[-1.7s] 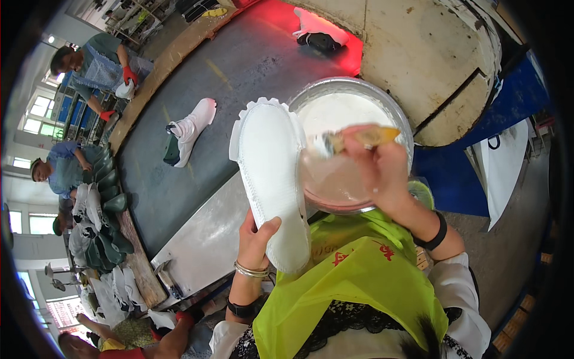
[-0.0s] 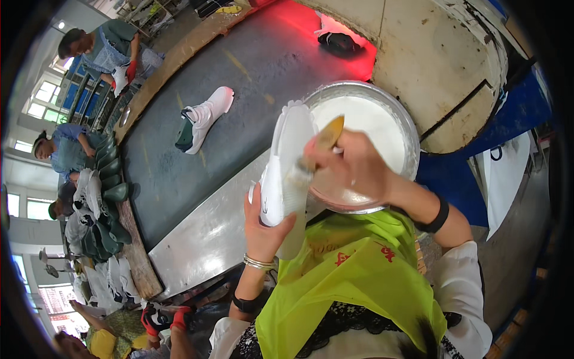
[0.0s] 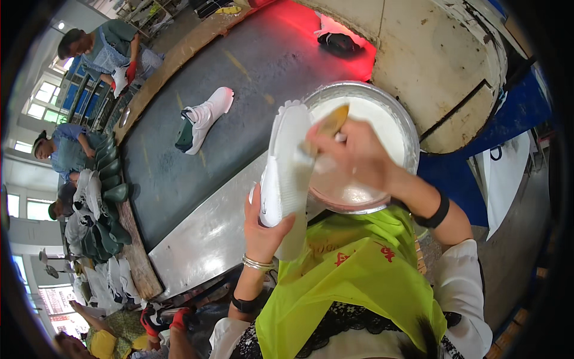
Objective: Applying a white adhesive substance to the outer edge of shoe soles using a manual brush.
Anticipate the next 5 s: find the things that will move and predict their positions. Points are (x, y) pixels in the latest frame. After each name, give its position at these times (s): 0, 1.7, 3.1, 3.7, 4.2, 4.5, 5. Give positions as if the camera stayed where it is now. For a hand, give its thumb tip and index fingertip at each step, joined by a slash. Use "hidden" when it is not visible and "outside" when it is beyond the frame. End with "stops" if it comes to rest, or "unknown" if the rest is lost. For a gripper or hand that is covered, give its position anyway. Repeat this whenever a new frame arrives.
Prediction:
wooden-handled glue brush: (325, 131) (384, 124) (365, 120) (371, 119) (366, 147) (334, 134) (330, 118)
white sneaker on green last: (287, 178) (305, 53) (323, 39) stops
white sneaker on green last: (204, 119) (204, 119) (204, 119) (195, 120) (208, 170) (233, 218) (263, 197)
left hand: (290, 218)/(259, 186) (317, 57)/(298, 45) (218, 129)/(190, 115) (195, 119)/(200, 129) (210, 172)/(232, 158) (234, 220)/(254, 208) (249, 203)/(269, 192)
right hand: (316, 136)/(314, 138) (378, 128)/(381, 117) (383, 112)/(384, 108) (374, 110)/(376, 106) (369, 143)/(368, 136) (331, 140)/(336, 138) (322, 122)/(319, 118)

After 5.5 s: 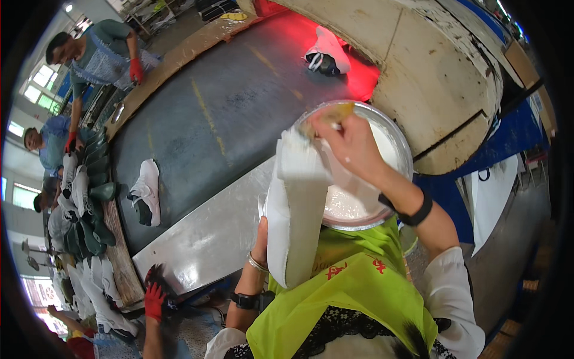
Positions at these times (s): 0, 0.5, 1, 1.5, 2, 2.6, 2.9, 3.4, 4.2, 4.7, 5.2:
wooden-handled glue brush: (325, 119) (333, 138) (351, 127) (360, 129) (368, 130) (358, 153) (364, 132) (350, 116) (341, 121) (335, 183) (339, 165)
white sneaker on green last: (296, 205) (287, 199) (285, 201) (303, 195) (304, 188) (295, 195) (325, 186) (306, 190) (315, 194) (297, 197) (263, 132)
left hand: (260, 212)/(285, 204) (257, 204)/(276, 197) (249, 125)/(264, 124) (312, 143)/(298, 131) (298, 143)/(289, 137) (250, 138)/(248, 131) (258, 121)/(270, 122) (264, 203)/(282, 191) (273, 198)/(294, 194) (254, 199)/(281, 190) (231, 145)/(256, 141)
right hand: (319, 124)/(314, 125) (324, 142)/(324, 136) (348, 130)/(344, 129) (353, 129)/(349, 127) (361, 132)/(355, 129) (355, 154)/(360, 158) (363, 131)/(356, 129) (354, 122)/(349, 118) (338, 114)/(334, 124) (331, 187)/(325, 180) (335, 166)/(331, 163)

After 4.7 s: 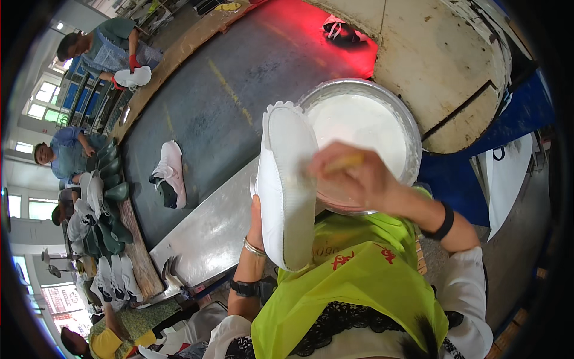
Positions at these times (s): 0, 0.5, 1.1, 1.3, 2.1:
wooden-handled glue brush: (330, 166) (336, 146) (387, 116) (385, 107) (358, 109)
white sneaker on green last: (287, 184) (244, 119) (265, 48) (263, 49) (243, 59)
left hand: (257, 186)/(284, 175) (230, 134)/(257, 127) (273, 48)/(277, 64) (271, 60)/(259, 67) (190, 182)/(160, 167)
right hand: (326, 170)/(319, 164) (332, 148)/(329, 145) (389, 115)/(389, 113) (388, 108)/(387, 105) (362, 106)/(362, 107)

